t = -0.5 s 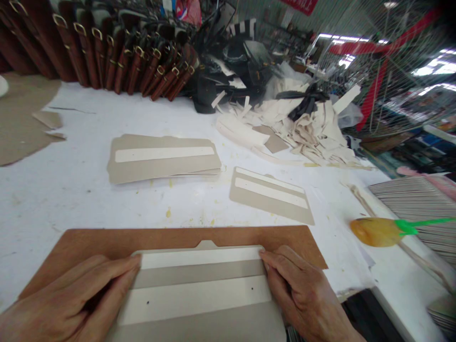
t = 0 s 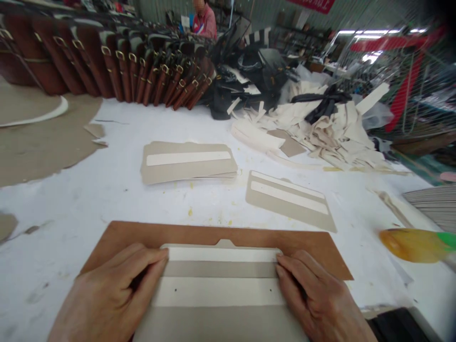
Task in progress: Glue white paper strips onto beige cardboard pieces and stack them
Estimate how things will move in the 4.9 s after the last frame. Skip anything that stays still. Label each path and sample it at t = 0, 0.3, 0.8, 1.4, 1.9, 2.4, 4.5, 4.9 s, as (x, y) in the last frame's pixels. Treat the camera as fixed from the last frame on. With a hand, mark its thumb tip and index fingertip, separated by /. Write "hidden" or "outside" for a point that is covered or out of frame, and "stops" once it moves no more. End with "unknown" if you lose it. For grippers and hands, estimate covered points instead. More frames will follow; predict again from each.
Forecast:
beige cardboard piece: (222, 295) (222, 300) (226, 293) (225, 292) (223, 291) (223, 297) (300, 211) (300, 211)
beige cardboard piece: (189, 160) (189, 160) (189, 160) (189, 160) (189, 160) (189, 160) (188, 164) (181, 167)
left hand: (162, 261)/(165, 262) (158, 265)/(177, 260) (203, 300)/(213, 247) (205, 312)/(214, 248) (191, 318)/(181, 263) (152, 299)/(160, 254) unknown
right hand: (283, 270)/(274, 265) (288, 277)/(273, 266) (284, 281)/(244, 252) (275, 278)/(238, 250) (295, 284)/(267, 258) (295, 286)/(283, 259) (230, 169)/(234, 164) (228, 160)/(231, 160)

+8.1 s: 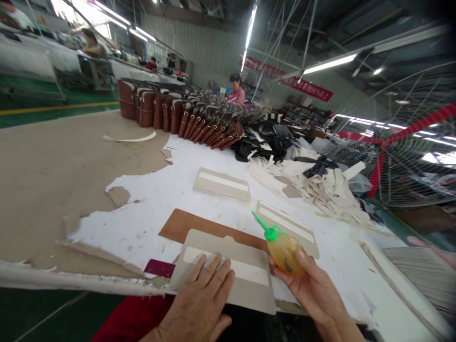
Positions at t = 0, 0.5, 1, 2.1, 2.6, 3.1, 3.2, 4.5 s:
glue bottle with green nozzle: (284, 251) (248, 240) (225, 231) (223, 223) (229, 223) (214, 217) (212, 216) (218, 217)
left hand: (221, 317)/(234, 275) (237, 321)/(236, 275) (234, 318)/(235, 275) (231, 316)/(235, 275) (229, 314)/(235, 274) (233, 314)/(234, 274) stops
right hand: (293, 249)/(282, 239) (240, 243)/(249, 226) (220, 231)/(226, 226) (222, 223)/(225, 218) (227, 222)/(229, 220) (212, 216)/(215, 214) (211, 215)/(213, 212) (217, 213)/(218, 211)

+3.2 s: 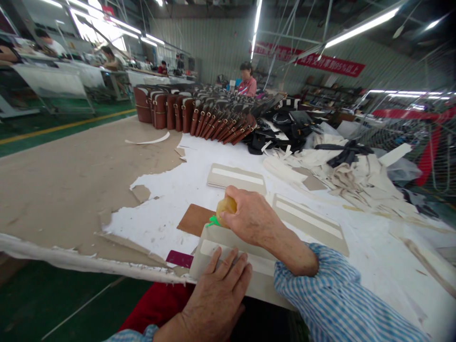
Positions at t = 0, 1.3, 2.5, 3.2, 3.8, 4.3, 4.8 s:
beige cardboard piece: (244, 265) (242, 264) (241, 263) (240, 262) (235, 260) stops
glue bottle with green nozzle: (226, 210) (231, 211) (240, 215) (265, 220) (291, 228) (317, 236) (320, 238)
left hand: (252, 306)/(252, 268) (251, 307)/(251, 269) (252, 305)/(251, 268) (249, 304)/(251, 268) (231, 299)/(250, 268) (231, 295)/(248, 266) (232, 296)/(249, 267)
right hand: (224, 209)/(227, 206) (231, 207)/(231, 205) (241, 213)/(240, 210) (266, 218)/(265, 218) (291, 226)/(293, 228) (314, 233)/(319, 236) (317, 236)/(322, 238)

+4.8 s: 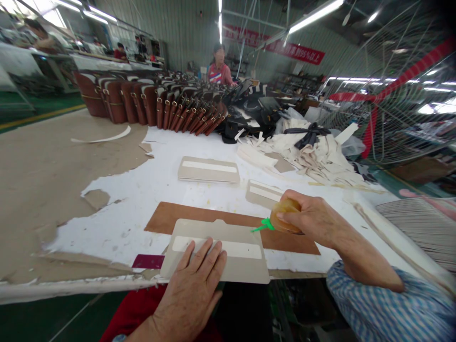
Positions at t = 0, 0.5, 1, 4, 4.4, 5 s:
glue bottle with green nozzle: (285, 216) (257, 210) (239, 209) (380, 233) stops
white paper strip: hidden hidden hidden hidden (277, 167) (275, 200)
right hand: (281, 214)/(286, 216) (254, 209)/(259, 208) (237, 208)/(241, 207) (275, 178)/(276, 174) (282, 172)/(285, 168) (292, 194)/(291, 196)

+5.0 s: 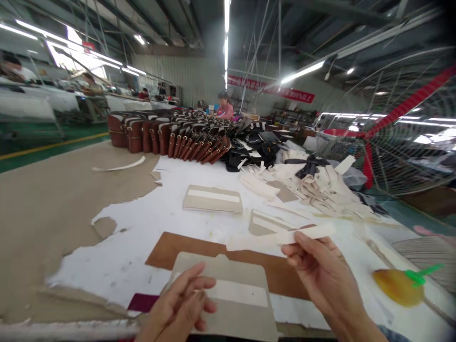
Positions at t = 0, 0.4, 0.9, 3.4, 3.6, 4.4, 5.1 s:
white paper strip: (279, 238) (262, 271) (240, 276) (222, 265) (222, 266) (220, 265) (219, 264)
right hand: (295, 234)/(295, 234) (284, 266)/(286, 262) (292, 273)/(295, 286) unknown

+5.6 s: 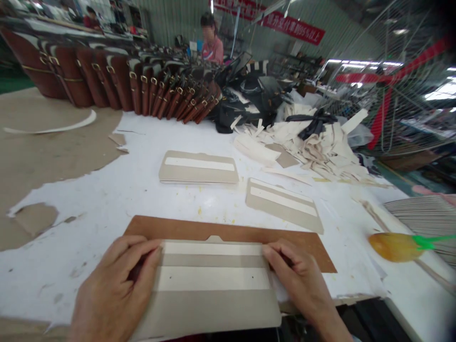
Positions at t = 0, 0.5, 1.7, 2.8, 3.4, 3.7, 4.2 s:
beige cardboard piece: (212, 283) (211, 282) (213, 290) (280, 204) (292, 201) stops
white paper strip: (212, 249) (212, 249) (214, 253) (282, 189) hidden hidden hidden
left hand: (151, 251)/(157, 245) (207, 275)/(210, 255) (155, 296)/(148, 254) (238, 213)/(236, 187) (170, 179)/(164, 174) (167, 176)/(162, 173) (158, 166)/(156, 169)
right hand: (270, 244)/(269, 256) (221, 264)/(213, 256) (256, 275)/(261, 250) (310, 201)/(307, 194) (227, 176)/(229, 172) (230, 170)/(232, 170) (231, 157)/(233, 159)

